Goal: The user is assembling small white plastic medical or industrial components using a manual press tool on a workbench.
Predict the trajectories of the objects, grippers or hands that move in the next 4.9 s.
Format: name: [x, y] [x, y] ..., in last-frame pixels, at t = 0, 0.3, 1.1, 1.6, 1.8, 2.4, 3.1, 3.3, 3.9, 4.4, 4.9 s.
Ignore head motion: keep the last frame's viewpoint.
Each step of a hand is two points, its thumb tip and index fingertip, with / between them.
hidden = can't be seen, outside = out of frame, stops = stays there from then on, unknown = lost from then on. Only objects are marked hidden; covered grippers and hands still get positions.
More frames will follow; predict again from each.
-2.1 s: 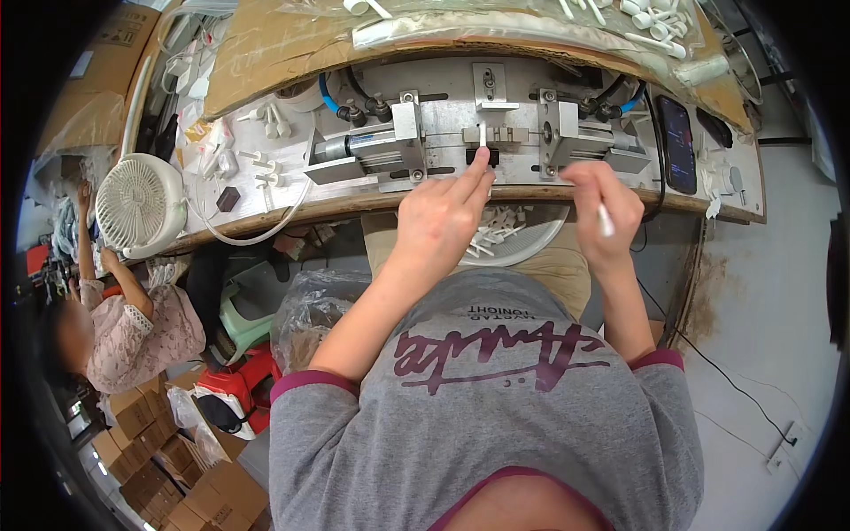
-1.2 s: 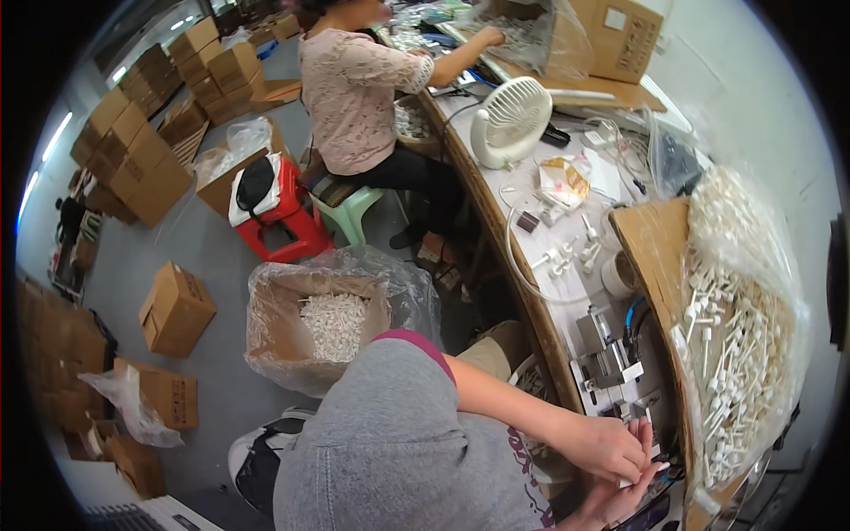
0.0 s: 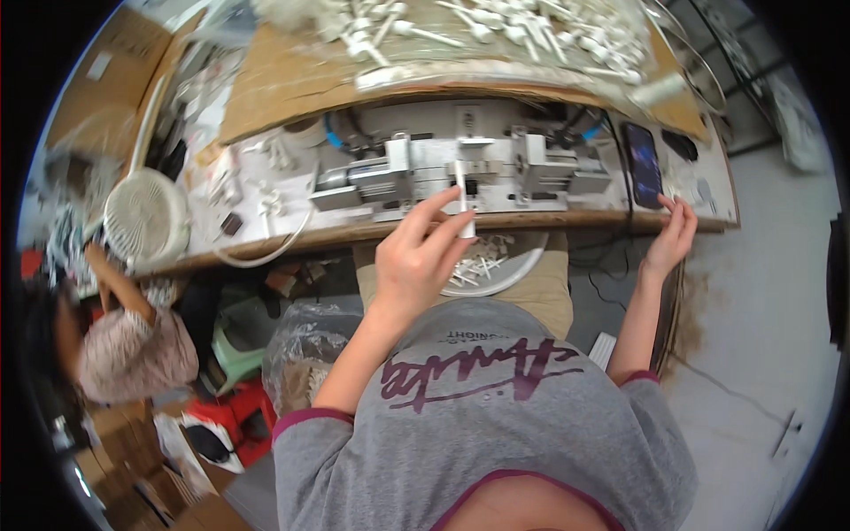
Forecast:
white plastic stem with cap: [464, 199] [461, 198] [462, 168] [460, 166] [485, 217] hidden hidden hidden hidden hidden hidden
white plastic stem with cap: hidden hidden hidden [402, 12] [421, 53] [400, 155] [465, 176] [463, 165] [463, 161] hidden hidden
white plastic stem with cap: hidden hidden hidden hidden hidden hidden hidden hidden [443, 38] [455, 89] [467, 185]
white plastic stem with cap: hidden hidden hidden hidden hidden hidden hidden hidden hidden [485, 112] [515, 132]
left hand: [466, 238]/[466, 217] [463, 233]/[464, 209] [459, 219]/[461, 197] [463, 218]/[463, 197] [474, 210]/[457, 169] [403, 173]/[406, 140] [469, 224]/[469, 203] [468, 215]/[466, 198] [466, 216]/[465, 196] [490, 163]/[470, 117] [472, 225]/[471, 202]
right hand: [679, 206]/[676, 196] [670, 170]/[657, 168] [405, 65]/[413, 36] [406, 44]/[397, 23] [417, 61]/[411, 39] [439, 148]/[427, 140] [465, 34]/[476, 13] [466, 36]/[469, 13] [473, 41]/[462, 30] [476, 121]/[464, 94] [541, 138]/[538, 109]

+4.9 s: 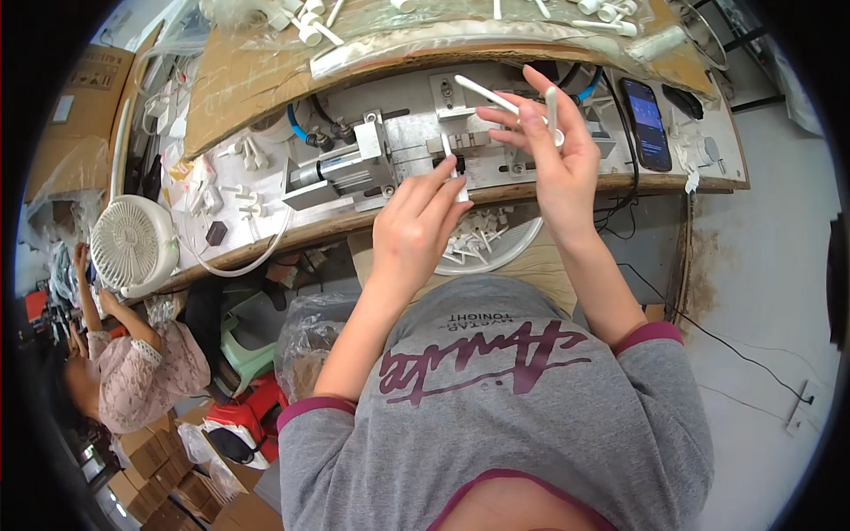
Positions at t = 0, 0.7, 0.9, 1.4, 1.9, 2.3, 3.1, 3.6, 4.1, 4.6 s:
white plastic stem with cap: [498, 98] [459, 149] [463, 143] [448, 143] [444, 139] [448, 171] hidden hidden hidden hidden
white plastic stem with cap: [552, 114] [518, 175] [522, 168] [537, 159] [507, 162] [495, 154] [442, 141] [450, 152] hidden hidden
white plastic stem with cap: hidden hidden hidden hidden hidden outside outside outside [443, 39] [448, 145]
left hand: [462, 205]/[458, 180] [494, 198]/[485, 166] [477, 193]/[474, 167] [460, 196]/[458, 176] [456, 195]/[455, 176] outside outside [387, 41]/[369, 15] [466, 80]/[453, 47] [459, 204]/[459, 182]
right hand: [528, 104]/[522, 70] [490, 169]/[481, 137] [497, 166]/[472, 144] [545, 159]/[521, 173] [523, 179]/[525, 171] [489, 199]/[493, 172] [461, 199]/[461, 192] [467, 212]/[470, 204] outside [441, 12]/outside

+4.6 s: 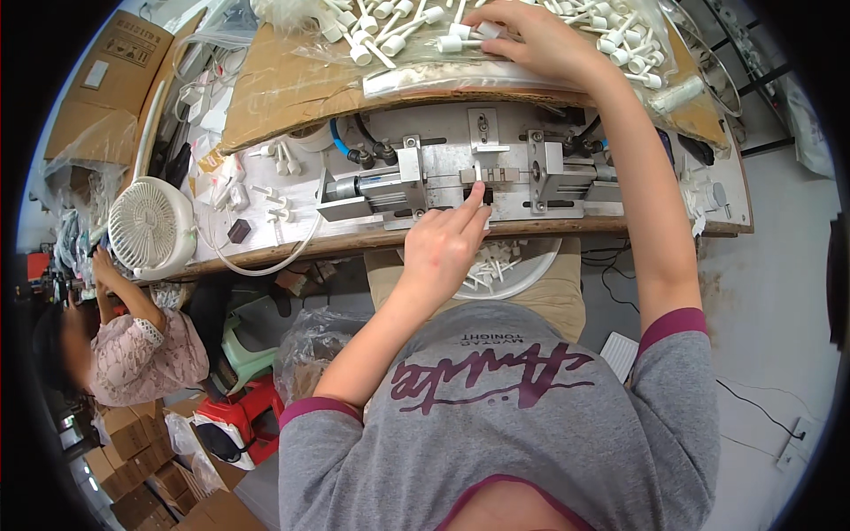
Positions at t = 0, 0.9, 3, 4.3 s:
white plastic stem with cap: [478, 177] [475, 219] hidden hidden
white plastic stem with cap: [486, 31] [535, 188] hidden hidden
white plastic stem with cap: hidden hidden [529, 216] [475, 164]
left hand: [481, 232]/[484, 212] [453, 80]/[441, 50] [499, 207]/[482, 155] [472, 31]/[472, 25]
right hand: [484, 47]/[470, 27] [518, 216]/[523, 184] [520, 198]/[494, 159] [493, 221]/[491, 211]

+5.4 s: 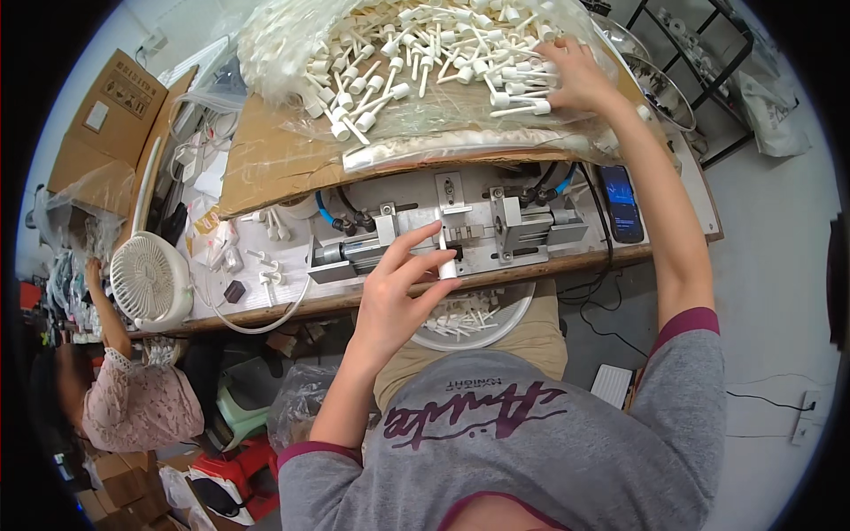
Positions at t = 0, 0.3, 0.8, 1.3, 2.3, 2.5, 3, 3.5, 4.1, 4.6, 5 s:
white plastic stem with cap: [445, 250] [451, 252] [445, 226] [450, 256] hidden hidden hidden hidden hidden hidden hidden
white plastic stem with cap: hidden hidden [488, 85] [467, 170] [447, 240] [446, 237] [413, 258] [451, 265] [668, 229] hidden hidden
white plastic stem with cap: hidden hidden hidden hidden [478, 123] [475, 130] [447, 233] hidden hidden hidden hidden
white plastic stem with cap: hidden hidden hidden hidden hidden hidden hidden hidden [402, 131] [406, 134] [447, 259]
left hand: [452, 281]/[453, 254] [459, 279]/[457, 255] [456, 277]/[454, 261] [475, 248]/[456, 217] [443, 287]/[450, 264] [445, 278]/[452, 254] [426, 287]/[414, 258] [445, 297]/[441, 269] [409, 156]/[392, 120] [408, 148]/[398, 123] [448, 287]/[446, 267]
right hand: [555, 94]/[536, 46] [479, 97]/[480, 54] [466, 95]/[462, 77] [488, 158]/[477, 141] [464, 135]/[479, 117] [469, 144]/[473, 123] [463, 282]/[456, 265] [464, 273]/[457, 254] [668, 215]/[671, 218] [663, 205]/[675, 201] [476, 113]/[477, 99]

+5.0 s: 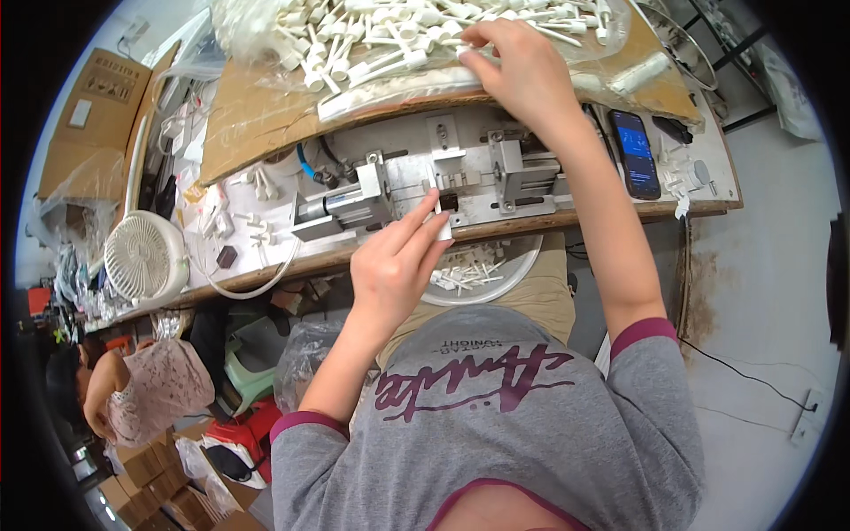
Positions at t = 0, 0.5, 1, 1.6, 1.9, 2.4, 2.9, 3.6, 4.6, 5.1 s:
white plastic stem with cap: [440, 210] [444, 182] [432, 250] hidden hidden hidden hidden hidden hidden hidden
white plastic stem with cap: [466, 53] [464, 74] [447, 188] hidden hidden hidden hidden hidden hidden hidden
white plastic stem with cap: hidden hidden [399, 52] [429, 181] [442, 180] hidden hidden hidden hidden hidden
white plastic stem with cap: hidden hidden hidden hidden [465, 45] [440, 148] [445, 187] [442, 218] hidden hidden
white plastic stem with cap: hidden hidden hidden hidden hidden hidden [427, 37] [455, 185] hidden hidden
white plastic stem with cap: hidden hidden hidden hidden hidden hidden hidden hidden [442, 181] [444, 203]
white plastic stem with cap: hidden hidden hidden hidden hidden hidden hidden hidden [468, 40] [470, 136]
left hand: [442, 241]/[439, 219] [452, 231]/[452, 210] [411, 61]/[381, 60] [435, 224]/[433, 193] [450, 236]/[449, 218] [451, 187]/[433, 143] [454, 237]/[452, 217] [422, 83]/[407, 59] [452, 237]/[451, 218] [453, 198]/[440, 169]
right hand: [469, 51]/[469, 37] [461, 96]/[453, 69] [464, 237]/[458, 223] [504, 94]/[496, 80] [471, 44]/[472, 37] [435, 142]/[435, 160] [401, 37]/[433, 34] [476, 238]/[472, 221] [488, 55]/[487, 40] [476, 176]/[474, 148]

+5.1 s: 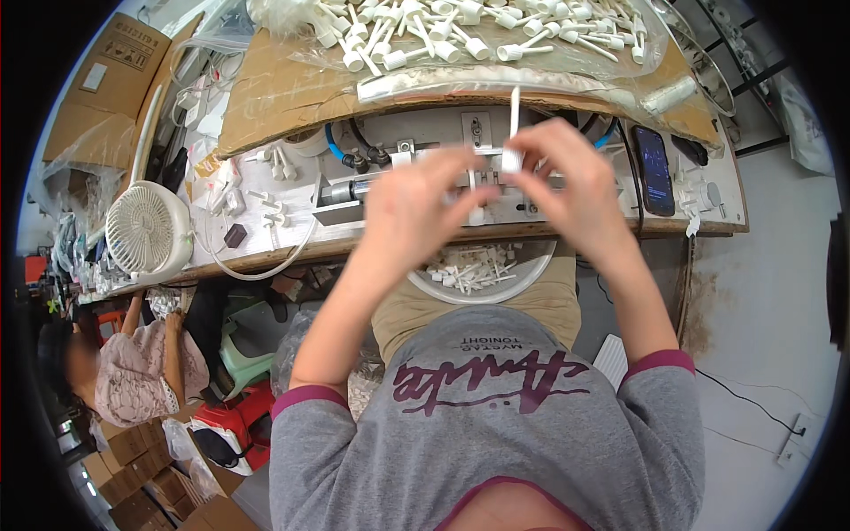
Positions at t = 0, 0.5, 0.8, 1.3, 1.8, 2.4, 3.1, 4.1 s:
white plastic stem with cap: [513, 135] [471, 176] [470, 174] [471, 194] hidden hidden hidden hidden
white plastic stem with cap: hidden [458, 46] [454, 44] [451, 182] [470, 169] [457, 179] [443, 198] [464, 236]
white plastic stem with cap: hidden hidden hidden hidden [466, 52] [483, 184] [470, 195] hidden
white plastic stem with cap: hidden hidden hidden hidden hidden [519, 54] [519, 54] [470, 182]
left hand: [484, 196]/[474, 165] [454, 34]/[445, 21] [479, 52]/[456, 42] [455, 222]/[455, 193] [476, 229]/[475, 209] [466, 213]/[449, 167] [448, 237]/[442, 207] [397, 56]/[397, 40]
right hand: [512, 176]/[514, 148] [483, 232]/[476, 214] [479, 228]/[479, 212] [474, 135]/[475, 120] [475, 58]/[470, 40] [492, 229]/[487, 199] [477, 186]/[475, 152] [489, 235]/[485, 219]

